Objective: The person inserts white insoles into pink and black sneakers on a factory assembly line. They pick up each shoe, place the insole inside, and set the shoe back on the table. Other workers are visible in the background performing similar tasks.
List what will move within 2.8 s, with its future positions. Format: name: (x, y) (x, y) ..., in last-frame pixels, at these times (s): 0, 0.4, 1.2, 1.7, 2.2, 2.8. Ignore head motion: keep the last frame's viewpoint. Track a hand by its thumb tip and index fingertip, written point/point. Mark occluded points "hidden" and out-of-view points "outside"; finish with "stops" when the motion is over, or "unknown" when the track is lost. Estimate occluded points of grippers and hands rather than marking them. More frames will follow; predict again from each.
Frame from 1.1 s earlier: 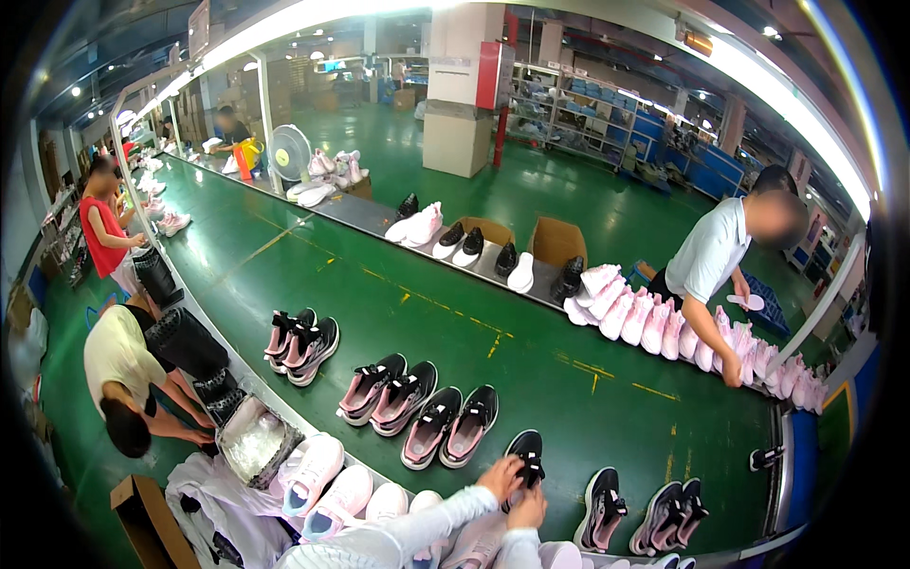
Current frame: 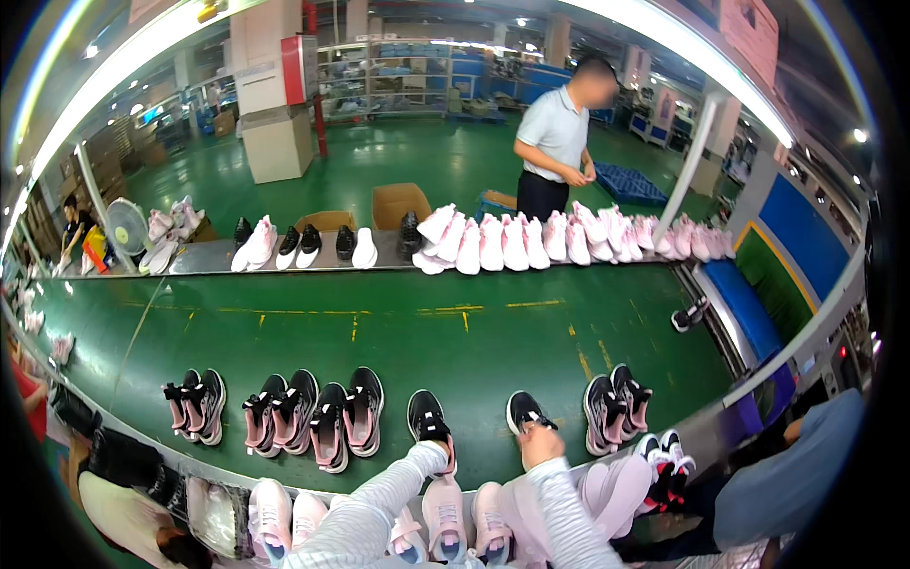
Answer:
black and pink sneaker: (429, 425) (416, 426) stops
black and pink sneaker: (529, 420) (523, 428) (458, 437) (458, 437) (458, 437) (444, 429)
white insole: (623, 492) (623, 492) (623, 492) (625, 487) (627, 492) (497, 462)
left hand: (423, 447)/(433, 439) (406, 420)/(408, 414) (227, 466)/(230, 468) (221, 503)/(217, 504) (438, 478)/(441, 455) (448, 431)/(430, 412)
right hand: (521, 439)/(525, 433) (538, 473)/(541, 466) (491, 463)/(482, 453) (618, 490)/(654, 477) (615, 501)/(656, 489) (494, 469)/(497, 469)

